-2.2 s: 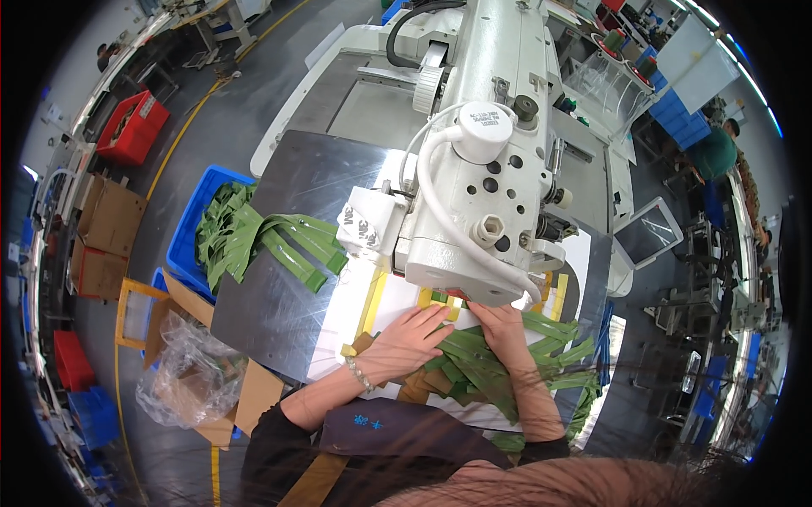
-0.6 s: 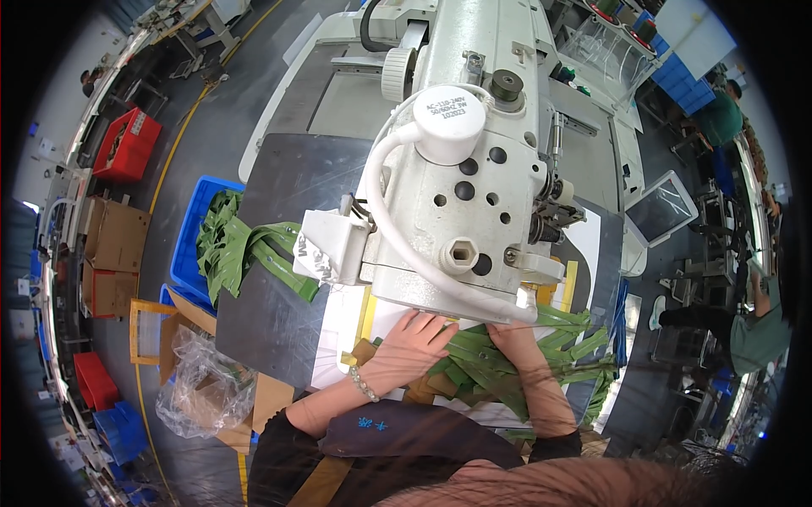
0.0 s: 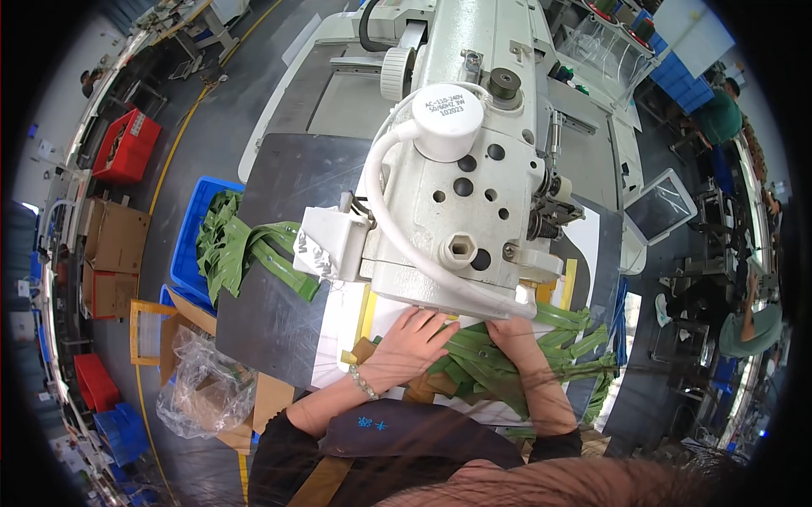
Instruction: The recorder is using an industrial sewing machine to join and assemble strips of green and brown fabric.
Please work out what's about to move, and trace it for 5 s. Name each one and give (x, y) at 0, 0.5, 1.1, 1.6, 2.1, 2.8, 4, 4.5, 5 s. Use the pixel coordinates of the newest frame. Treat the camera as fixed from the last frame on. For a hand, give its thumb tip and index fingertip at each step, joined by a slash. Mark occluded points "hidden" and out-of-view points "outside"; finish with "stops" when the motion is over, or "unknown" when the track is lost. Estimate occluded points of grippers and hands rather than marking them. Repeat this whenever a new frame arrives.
left hand: (444, 353)/(457, 325) (445, 352)/(455, 325) (445, 349)/(456, 322) (448, 349)/(462, 320) (448, 348)/(458, 318) (451, 348)/(463, 317) (456, 348)/(463, 312) (414, 316)/(421, 301) (414, 308)/(423, 288)
right hand: (486, 317)/(474, 301) (486, 315)/(474, 299) (486, 315)/(473, 299) (486, 313)/(472, 298) (486, 313)/(472, 297) (485, 311)/(475, 296) (484, 313)/(473, 298) (466, 322)/(467, 310) (470, 321)/(470, 306)

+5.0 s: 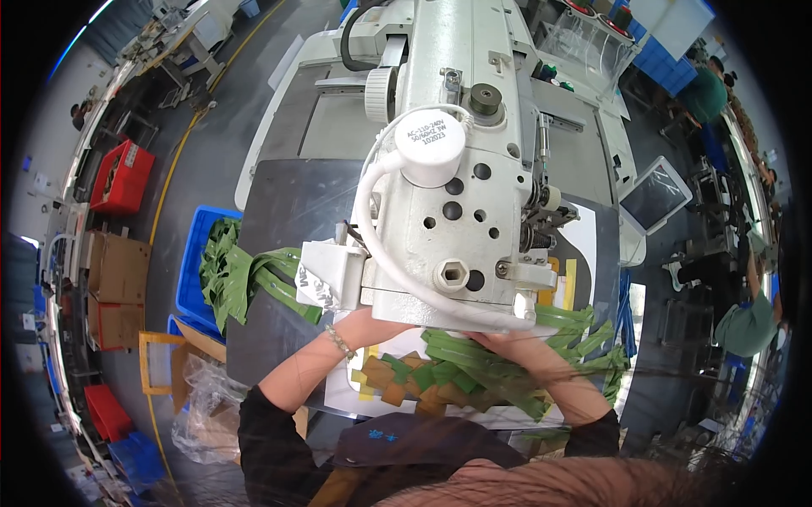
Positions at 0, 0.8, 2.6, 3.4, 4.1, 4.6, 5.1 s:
green zipper strip: (552, 317) (545, 313) (527, 308) (530, 298) (532, 293) (532, 309) (537, 309)
left hand: (415, 324)/(421, 303) (407, 324)/(426, 318) (412, 319)/(427, 299) (409, 302)/(392, 289) (395, 294)/(392, 272) (392, 297)/(373, 286) (402, 305)/(393, 302)
right hand: (470, 331)/(468, 317) (452, 333)/(456, 320) (448, 321)/(447, 304) (452, 315)/(461, 305) (455, 309)/(460, 297) (454, 324)/(461, 302) (462, 295)/(478, 279)

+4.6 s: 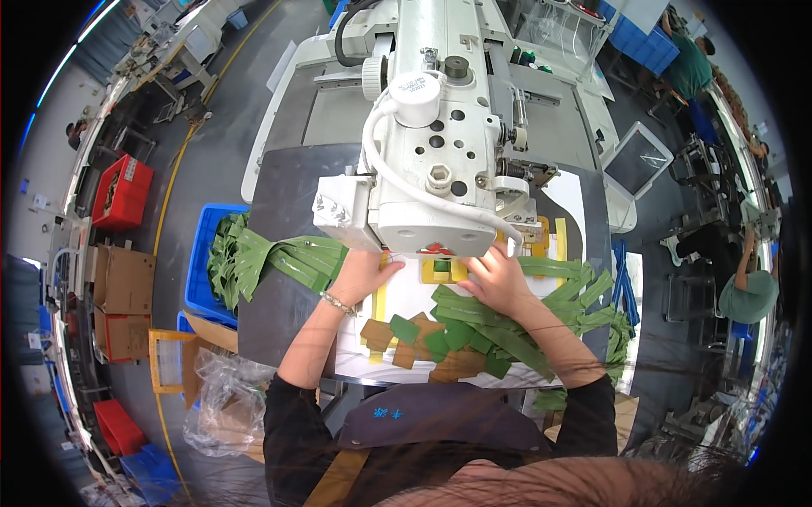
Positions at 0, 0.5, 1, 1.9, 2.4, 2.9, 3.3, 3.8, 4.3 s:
green zipper strip: (533, 266) (538, 268) (502, 282) (457, 345) (406, 352) (333, 296) (305, 274) (281, 274) (281, 274)
left hand: (400, 264)/(382, 257) (410, 269)/(402, 267) (411, 269)/(406, 261) (438, 336)/(446, 325) (407, 342)/(405, 330) (296, 283)/(331, 263) (302, 258)/(279, 238) (389, 356)/(396, 331) (383, 345)/(375, 330)
right hand: (460, 286)/(465, 262) (466, 258)/(480, 242) (460, 281)/(470, 279) (450, 390)/(463, 376) (429, 379)/(413, 345) (448, 337)/(443, 317) (454, 330)/(450, 311) (444, 350)/(440, 337) (443, 353)/(439, 342)

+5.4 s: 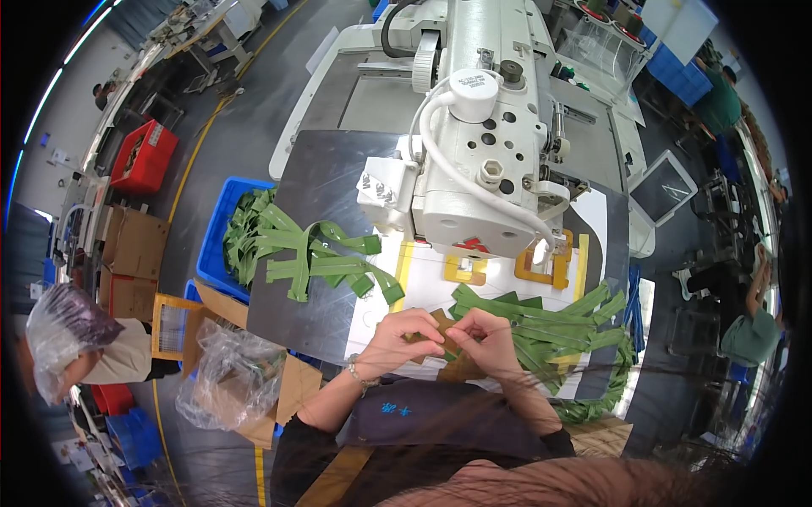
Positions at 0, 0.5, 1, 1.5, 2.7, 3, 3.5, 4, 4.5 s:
left hand: (438, 356)/(442, 342) (439, 324)/(432, 324) (448, 319)/(438, 320) unknown
right hand: (447, 334)/(453, 337) (445, 336)/(448, 319) (450, 333)/(454, 319) (449, 331)/(451, 321) (455, 325)/(456, 323) (455, 326)/(456, 325) (450, 333)/(458, 334) stops

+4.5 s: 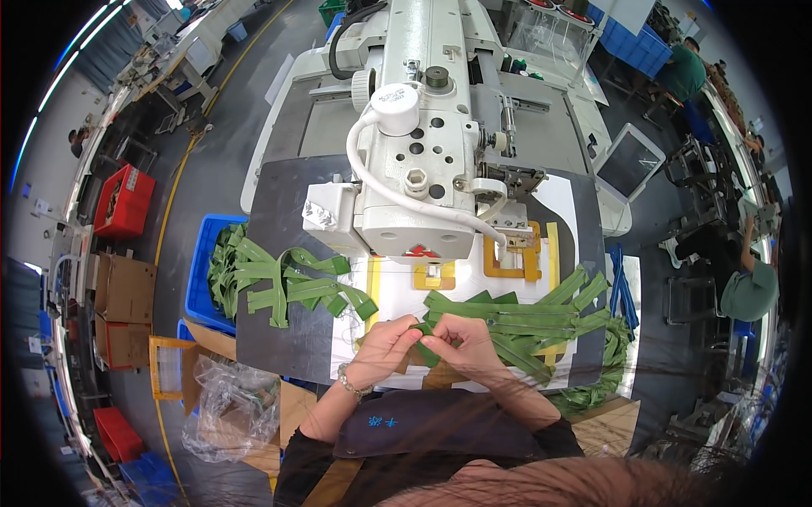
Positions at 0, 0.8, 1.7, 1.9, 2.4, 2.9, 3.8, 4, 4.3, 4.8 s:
green zipper strip: hidden hidden hidden hidden (484, 324) (484, 324) (480, 313) (484, 305) (487, 313) (487, 284)
small green fabric square: (422, 328) (424, 299) (433, 276) stops
left hand: (419, 331)/(409, 339) (422, 316)/(411, 320) (436, 314)/(434, 288) (436, 309)/(435, 285) (419, 305)/(429, 279) (414, 300)/(422, 282) (445, 317)/(444, 314) (460, 312)/(465, 302) (467, 317)/(477, 307) (453, 314)/(464, 293)
right hand: (422, 340)/(435, 344) (427, 310)/(437, 315) (434, 267)/(441, 275) (433, 269)/(444, 275) (465, 293)/(443, 276) (462, 291)/(445, 278) (495, 324)/(502, 313) (500, 321)/(505, 312) (489, 327)/(491, 315) (544, 292)/(539, 283)

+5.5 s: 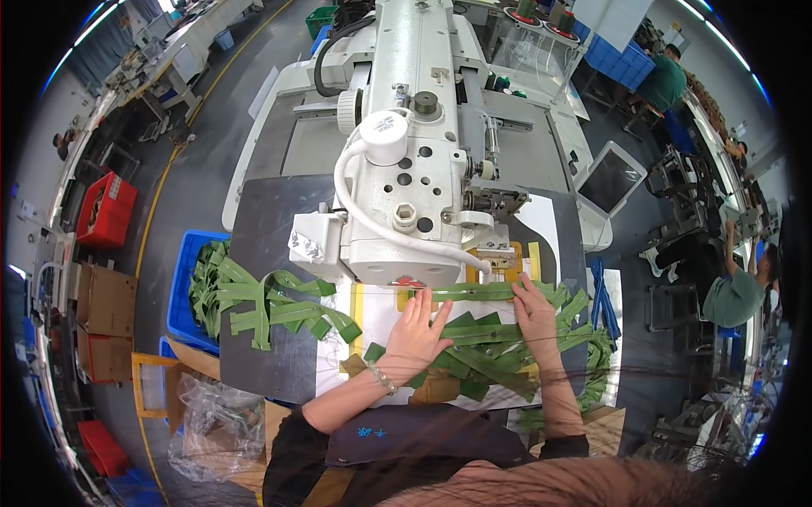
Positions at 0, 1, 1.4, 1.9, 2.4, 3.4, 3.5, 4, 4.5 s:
green zipper strip: (472, 292) (506, 290) (509, 292) (513, 293) (516, 293) (520, 295) stops
left hand: (449, 344)/(447, 300) (432, 360)/(443, 339) (433, 354)/(435, 316) (437, 353)/(434, 314) unknown
right hand: (519, 298)/(518, 285) (453, 289)/(453, 267) (454, 302)/(444, 292) (457, 300)/(450, 292) (459, 301)/(450, 292) (462, 304)/(453, 295) stops

